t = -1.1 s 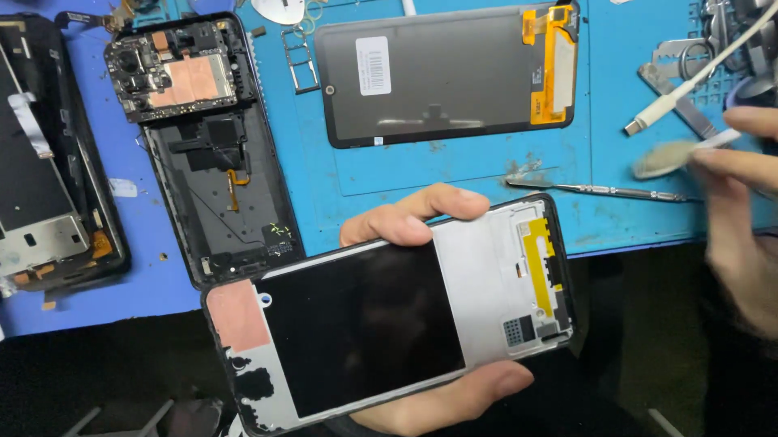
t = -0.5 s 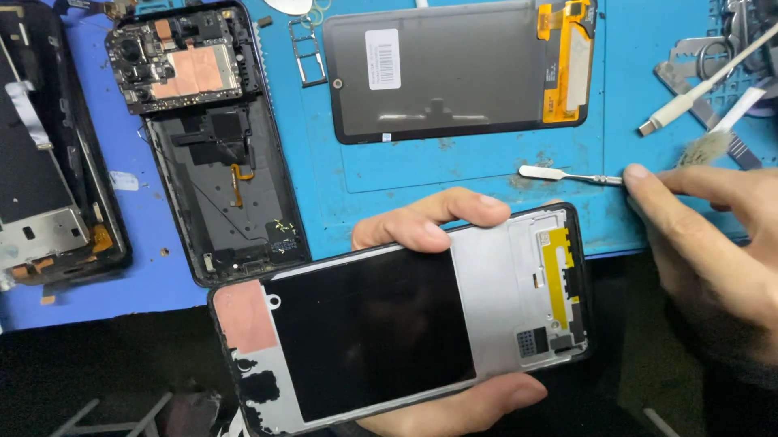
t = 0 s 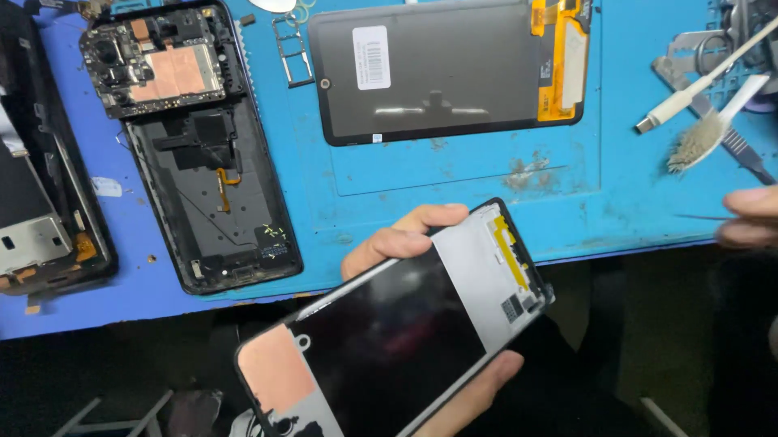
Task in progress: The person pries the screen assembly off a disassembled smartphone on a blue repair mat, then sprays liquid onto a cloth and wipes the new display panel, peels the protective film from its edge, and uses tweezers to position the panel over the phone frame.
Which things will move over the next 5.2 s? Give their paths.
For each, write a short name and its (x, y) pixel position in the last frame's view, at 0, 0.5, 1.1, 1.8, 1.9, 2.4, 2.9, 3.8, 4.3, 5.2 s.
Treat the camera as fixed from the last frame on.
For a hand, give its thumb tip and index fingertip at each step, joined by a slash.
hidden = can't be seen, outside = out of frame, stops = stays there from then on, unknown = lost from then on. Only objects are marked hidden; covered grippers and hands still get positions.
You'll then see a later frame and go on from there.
phone mid-frame with black and silver plate: (395, 340) (426, 337) (442, 337) (451, 344) (453, 340) (450, 336) (452, 328) (455, 333) stops
metal spatula pry tool: (763, 220) (651, 361) (625, 350) (627, 353) (617, 328) (653, 327) (623, 323) (645, 327) (647, 314) (640, 302)
left hand: (527, 355)/(427, 243) (544, 353)/(464, 246) (554, 358)/(485, 247) (546, 340)/(451, 270) (548, 333)/(453, 274) (546, 328)/(449, 276) (547, 328)/(454, 275) (550, 326)/(456, 271) (551, 334)/(458, 275) (552, 333)/(455, 275)
right hand: (707, 201)/(692, 178) (612, 294)/(598, 268) (573, 325)/(590, 290) (579, 313)/(577, 277) (562, 289)/(562, 259) (576, 269)/(593, 263) (571, 272)/(567, 254) (582, 284)/(551, 267) (578, 271)/(550, 253) (568, 252)/(558, 244)

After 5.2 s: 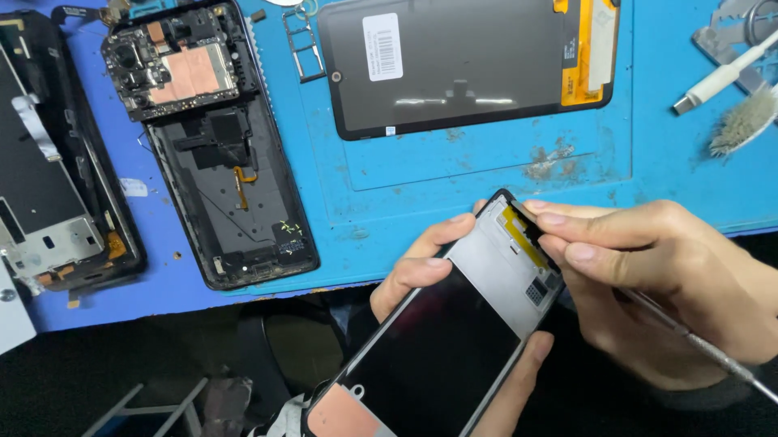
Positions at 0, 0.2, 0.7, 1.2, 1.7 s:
metal spatula pry tool: (647, 302) (645, 298) (647, 273) (655, 255) (669, 277)
right hand: (570, 250)/(558, 242) (564, 258)/(536, 246) (551, 249)/(562, 237) (565, 207)/(619, 226) (578, 233)/(632, 245)

